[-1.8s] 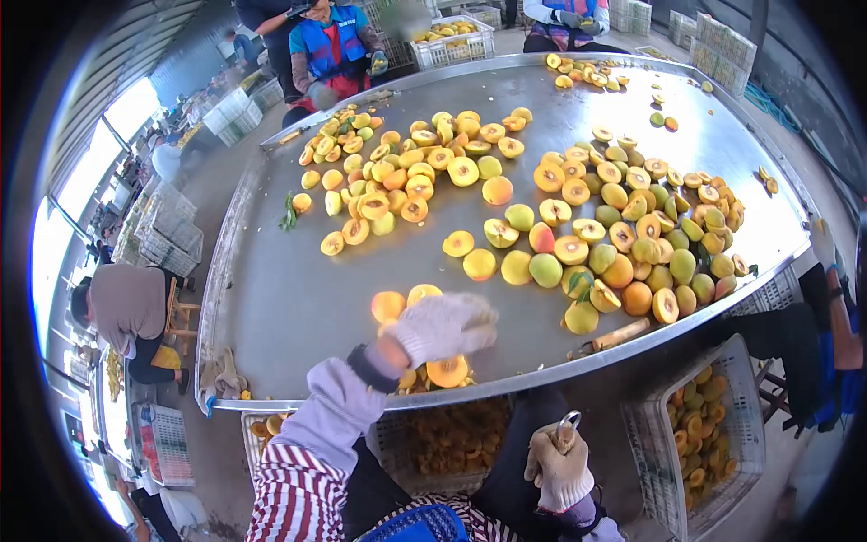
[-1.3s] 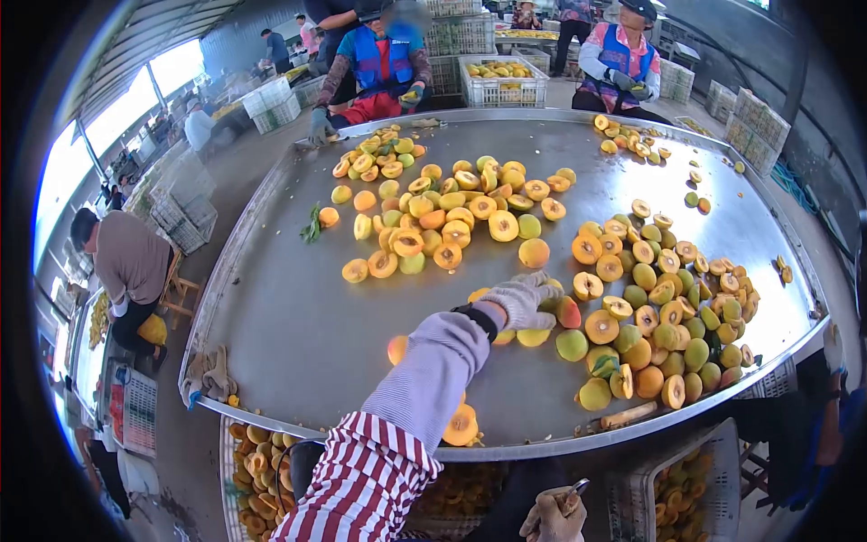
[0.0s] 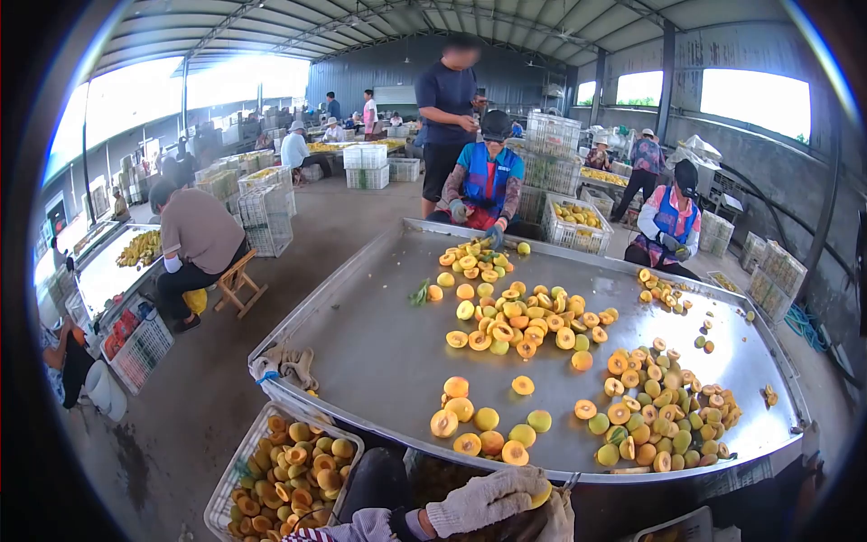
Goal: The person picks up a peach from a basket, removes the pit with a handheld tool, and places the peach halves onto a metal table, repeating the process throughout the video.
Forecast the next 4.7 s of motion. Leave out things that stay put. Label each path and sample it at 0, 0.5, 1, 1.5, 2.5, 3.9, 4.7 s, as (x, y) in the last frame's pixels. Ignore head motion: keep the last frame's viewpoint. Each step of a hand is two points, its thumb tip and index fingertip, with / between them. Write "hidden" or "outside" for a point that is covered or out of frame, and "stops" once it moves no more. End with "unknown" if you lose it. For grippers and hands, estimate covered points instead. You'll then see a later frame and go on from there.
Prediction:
metal loop pitting tool: (569, 486) (509, 499) (473, 510) (476, 513) (488, 532) (476, 508) (487, 502)
yellow peach half: (538, 495) (468, 495) (452, 477) (474, 490) (503, 513) hidden hidden
yellow peach half: (443, 423) (443, 423) (443, 423) (443, 423) (443, 423) (443, 423) (472, 461)
left hand: (528, 509)/(542, 477) (475, 503)/(481, 477) (452, 464)/(470, 459) (465, 468)/(491, 467) (513, 493)/(517, 501) (411, 436)/(408, 420) (477, 452)/(486, 441)
right hand: (556, 493)/(538, 487) (494, 506)/(498, 500) (455, 521)/(467, 516) (458, 523)/(476, 522) (467, 538)/outside (464, 519)/(468, 527) (470, 508)/(478, 510)

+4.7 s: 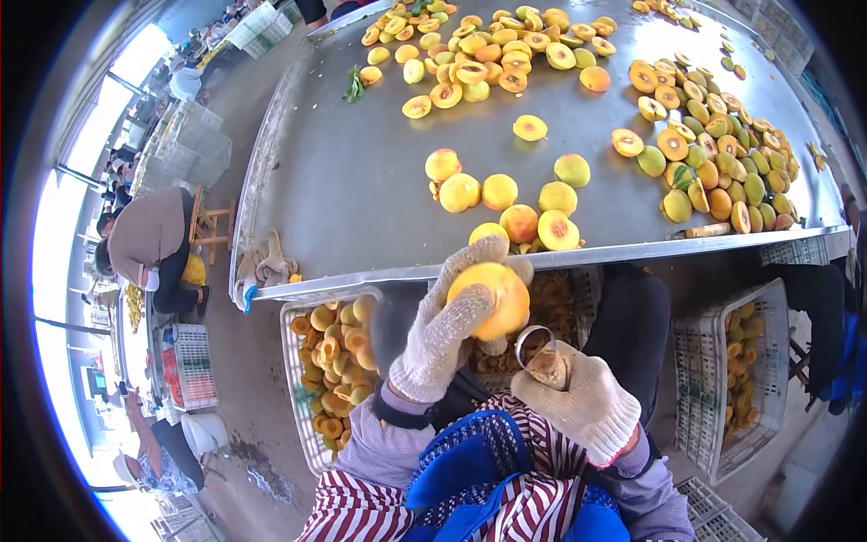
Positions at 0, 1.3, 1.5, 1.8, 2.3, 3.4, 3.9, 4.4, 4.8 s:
metal loop pitting tool: (542, 358) (539, 418) (541, 391) (535, 379) (545, 364) (560, 428) (553, 419) (562, 392) (554, 359)
yellow peach half: (489, 301) (452, 337) hidden hidden hidden hidden hidden hidden hidden
yellow peach half: (489, 237) (489, 237) (489, 237) (490, 234) (486, 294) (571, 402) (568, 393) (411, 339) hidden
left hand: (485, 293)/(500, 252) (420, 301)/(447, 295) (366, 312)/(361, 301) (497, 242)/(469, 208) (515, 303)/(516, 263) (587, 380)/(592, 368) (572, 353)/(599, 364) (407, 314)/(413, 300) (478, 262)/(480, 227)
right hand: (518, 382)/(533, 372) (536, 463)/(533, 467) (527, 436)/(534, 438) (518, 410)/(529, 407) (522, 390)/(538, 384) (534, 457)/(539, 464) (559, 456)/(548, 471) (553, 430)/(552, 444) (542, 383)/(538, 391)

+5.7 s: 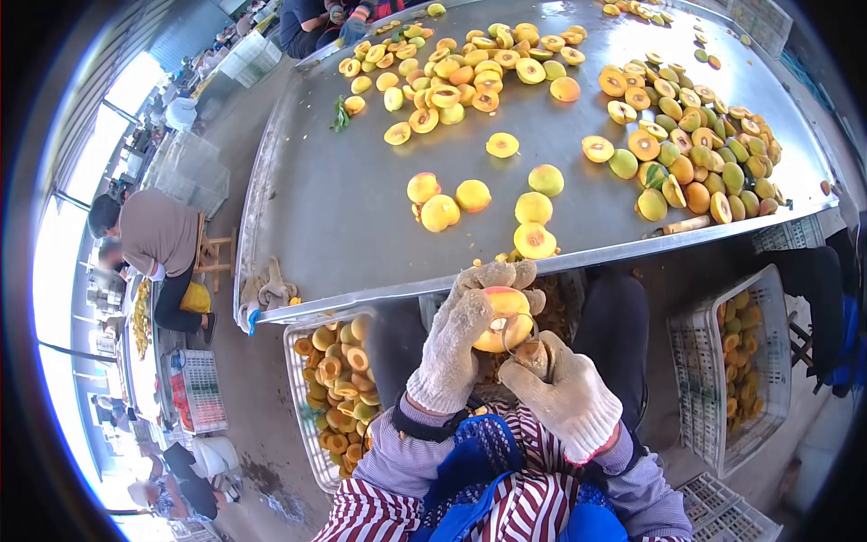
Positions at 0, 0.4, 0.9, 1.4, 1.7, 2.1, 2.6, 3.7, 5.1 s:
metal loop pitting tool: (528, 351) (529, 363) (539, 376) (535, 375) (544, 381) (536, 409) (539, 433) (535, 436) (571, 289)
red-blushed peach half: (501, 318) (519, 340) (544, 343) (530, 346) (539, 346) (526, 368) (525, 401) (547, 401) hidden
red-blushed peach half: (423, 188) (423, 188) (423, 188) (423, 188) (423, 188) (423, 188) (423, 188) (423, 188) (445, 220)
left hand: (470, 292)/(510, 269) (496, 334)/(517, 285) (540, 322)/(556, 298) (531, 333)/(552, 301) (521, 359)/(533, 302) (557, 364)/(567, 335) (550, 414)/(573, 369) (527, 364)/(589, 356) (451, 229)/(448, 196)
right hand: (505, 373)/(525, 359) (501, 387)/(513, 372) (516, 399)/(521, 412) (504, 400)/(511, 414) (509, 400)/(511, 414) (519, 429)/(533, 455) (539, 453)/(538, 475) (536, 457)/(541, 479) (568, 303)/(572, 318)

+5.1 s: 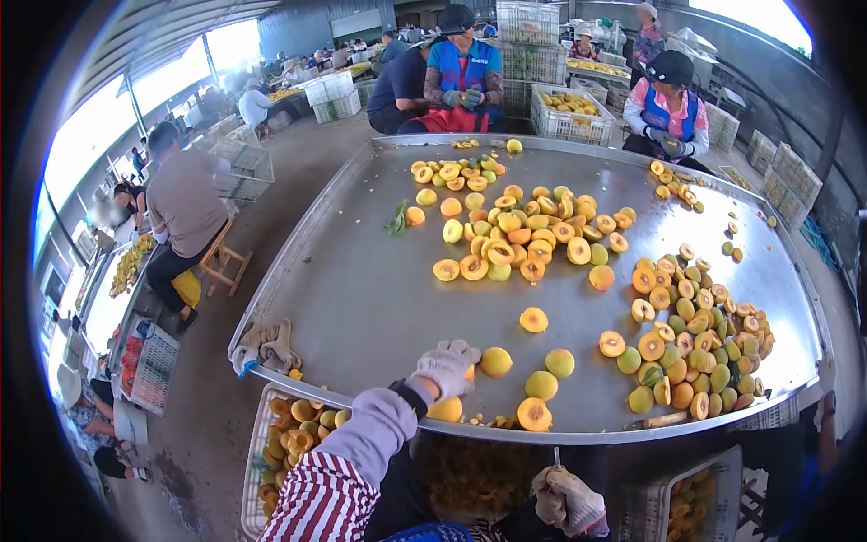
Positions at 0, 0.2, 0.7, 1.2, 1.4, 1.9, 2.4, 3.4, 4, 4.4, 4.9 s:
metal loop pitting tool: (557, 466) (544, 473) (493, 494) (483, 512) (488, 521) outside outside (484, 503) (484, 499) (496, 521) (489, 537)
red-blushed peach half: (465, 370) (457, 369) (462, 472) (476, 497) (483, 508) (503, 536) (466, 510) hidden hidden hidden hidden
yellow peach half: (446, 408) (446, 408) (446, 408) (446, 408) (446, 408) (446, 408) (446, 408) (451, 394) (474, 482) (505, 489) (505, 521)
left hand: (469, 383)/(475, 352) (463, 373)/(468, 359) (442, 445)/(481, 437) (466, 482)/(492, 465) (473, 504)/(494, 472) (504, 534)/(522, 518) (446, 470)/(487, 474) (444, 389)/(452, 373) (457, 471)/(483, 445) (490, 493)/(509, 464) (493, 506)/(531, 485)
right hand: (551, 476)/(550, 487) (544, 477)/(532, 484) (467, 510)/(480, 503) (455, 525)/(469, 512) (458, 530)/(464, 522) outside outside (461, 517)/(470, 525) (457, 511)/(468, 500) (467, 528)/outside outside

